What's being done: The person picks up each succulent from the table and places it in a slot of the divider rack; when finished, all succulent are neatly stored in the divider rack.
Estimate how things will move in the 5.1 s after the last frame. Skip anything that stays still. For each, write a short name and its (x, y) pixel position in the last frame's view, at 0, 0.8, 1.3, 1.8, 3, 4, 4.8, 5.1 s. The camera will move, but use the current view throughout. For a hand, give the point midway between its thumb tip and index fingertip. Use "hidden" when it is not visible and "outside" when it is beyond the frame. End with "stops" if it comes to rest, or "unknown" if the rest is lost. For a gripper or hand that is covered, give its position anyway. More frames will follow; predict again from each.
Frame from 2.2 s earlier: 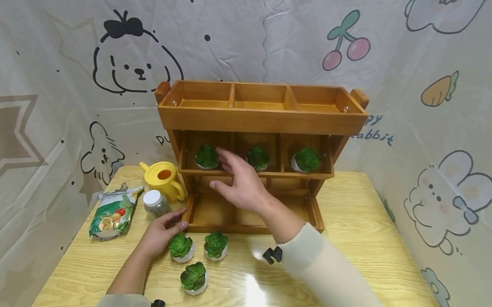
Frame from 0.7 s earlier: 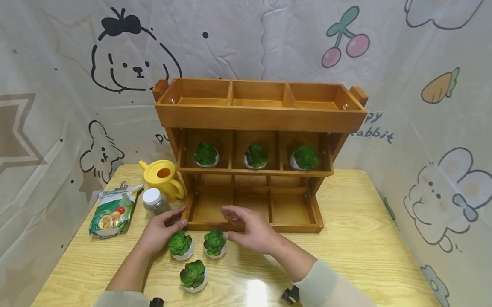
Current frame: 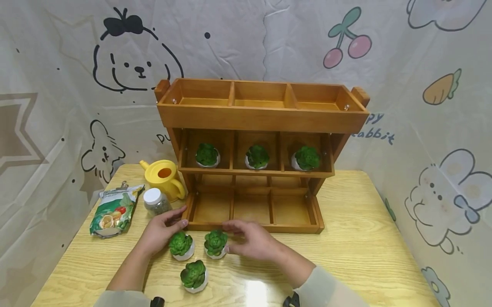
green succulent in white pot: (216, 245) (216, 244) (216, 244) (218, 243) (237, 237) (256, 230) (279, 217) (286, 214)
right hand: (224, 234) (218, 240) (214, 241) (216, 243) (233, 238) (252, 229) (276, 216) (283, 213)

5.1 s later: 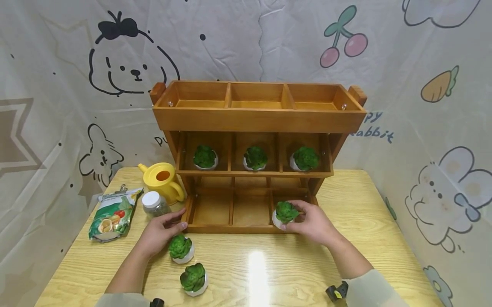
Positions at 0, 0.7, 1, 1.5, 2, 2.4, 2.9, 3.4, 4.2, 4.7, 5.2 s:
right hand: (282, 214) (289, 209) (289, 206) (289, 205) (294, 204) (293, 203) (292, 202) (281, 209) (258, 221) (243, 229) (226, 238)

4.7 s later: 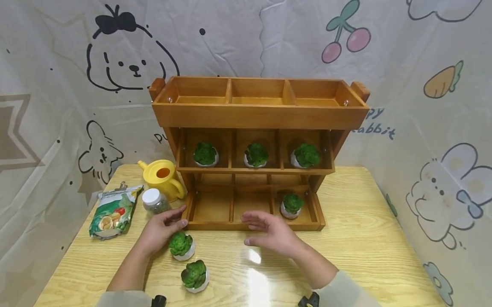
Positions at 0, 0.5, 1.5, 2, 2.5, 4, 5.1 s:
green succulent in white pot: (195, 276) (195, 276) (195, 276) (195, 276) (195, 276) (205, 274) (232, 244)
right hand: (243, 226) (227, 236) (203, 263) (197, 268) (193, 274) (203, 272) (229, 243)

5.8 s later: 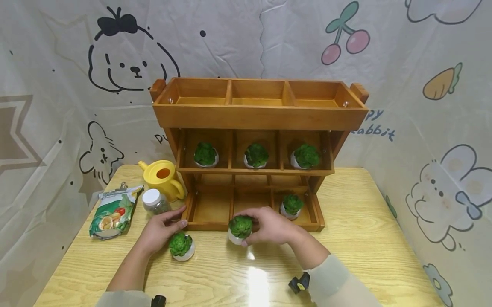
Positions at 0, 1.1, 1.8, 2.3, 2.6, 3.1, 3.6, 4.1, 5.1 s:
green succulent in white pot: (241, 229) (250, 209) (251, 205) stops
right hand: (237, 229) (245, 208) (248, 203) (247, 203) (247, 202) (250, 200) (252, 198) (254, 197) (243, 207)

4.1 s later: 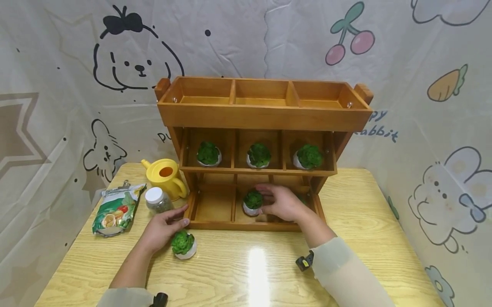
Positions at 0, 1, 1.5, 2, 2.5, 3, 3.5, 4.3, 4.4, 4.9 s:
right hand: (256, 197) (246, 207) (236, 213) (225, 223) (214, 231) (202, 234) (195, 239) (188, 242) stops

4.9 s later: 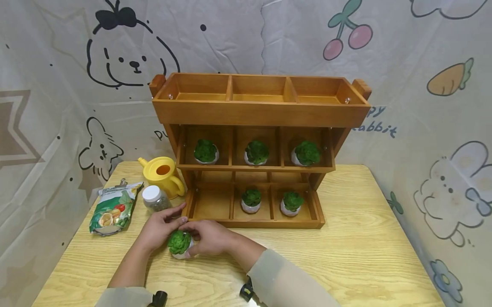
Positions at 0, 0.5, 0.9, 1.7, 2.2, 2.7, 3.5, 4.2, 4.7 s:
green succulent in white pot: (181, 244) (180, 247) (184, 248) (195, 236) (200, 223) (205, 210) (209, 200) stops
right hand: (184, 240) (184, 242) (187, 243) (198, 232) (203, 220) (208, 207) (212, 199) (212, 201) (217, 195)

